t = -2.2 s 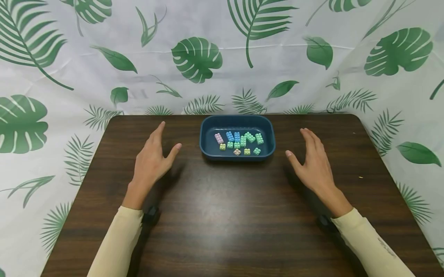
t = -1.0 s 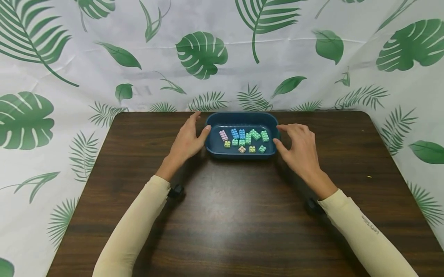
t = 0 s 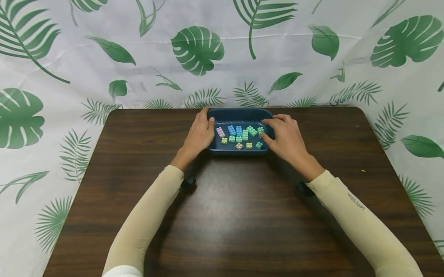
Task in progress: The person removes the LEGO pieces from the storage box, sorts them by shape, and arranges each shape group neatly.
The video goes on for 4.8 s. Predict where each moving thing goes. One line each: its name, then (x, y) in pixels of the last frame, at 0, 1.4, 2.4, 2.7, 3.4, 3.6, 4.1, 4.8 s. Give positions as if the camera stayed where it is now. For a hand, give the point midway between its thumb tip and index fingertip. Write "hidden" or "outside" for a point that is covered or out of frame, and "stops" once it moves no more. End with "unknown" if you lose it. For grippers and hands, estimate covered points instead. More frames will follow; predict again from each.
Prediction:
long mint green LEGO brick: (261, 132) (262, 132) (261, 131) (260, 130) (261, 128) (259, 129) (245, 143) (220, 165)
right hand: (263, 129) (260, 131) (260, 132) (259, 131) (260, 129) (258, 130) (242, 135) (219, 165)

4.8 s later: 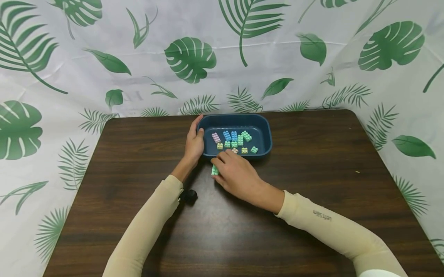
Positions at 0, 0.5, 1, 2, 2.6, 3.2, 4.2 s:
long mint green LEGO brick: (215, 170) (213, 183) stops
right hand: (214, 170) (213, 184) (213, 189) (206, 185) (221, 169) (238, 142) (241, 132)

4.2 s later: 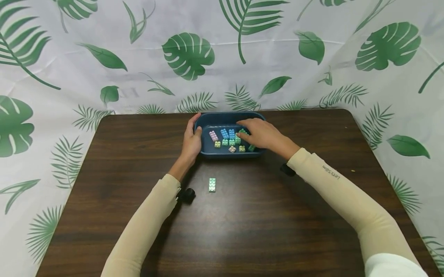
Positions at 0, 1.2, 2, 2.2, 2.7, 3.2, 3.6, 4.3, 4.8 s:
long mint green LEGO brick: (243, 133) (245, 134) (245, 134) (245, 135) (235, 147) (225, 166) (222, 179) (226, 183) (225, 184)
right hand: (239, 130) (244, 135) (245, 135) (244, 136) (236, 150) (225, 167) (223, 179) (225, 184) (225, 185)

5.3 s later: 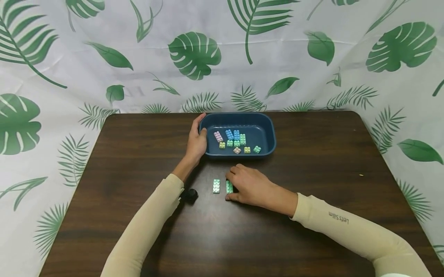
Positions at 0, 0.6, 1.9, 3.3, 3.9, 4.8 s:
right hand: (228, 189) (231, 180) (243, 127) (242, 141) stops

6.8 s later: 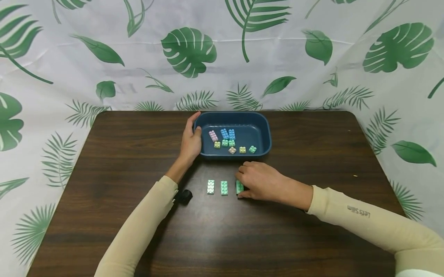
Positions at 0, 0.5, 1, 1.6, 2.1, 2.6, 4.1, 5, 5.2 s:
right hand: (240, 189) (239, 190) (238, 191) (233, 185) (241, 152) (244, 136) (236, 131) (234, 133) (233, 134)

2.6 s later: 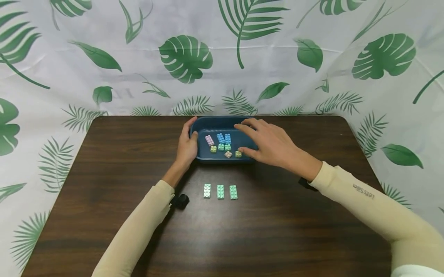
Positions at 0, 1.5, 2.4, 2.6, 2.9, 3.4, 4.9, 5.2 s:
right hand: (239, 139) (232, 135) (230, 137) (228, 138) (228, 139) (228, 139) (234, 139) (237, 143)

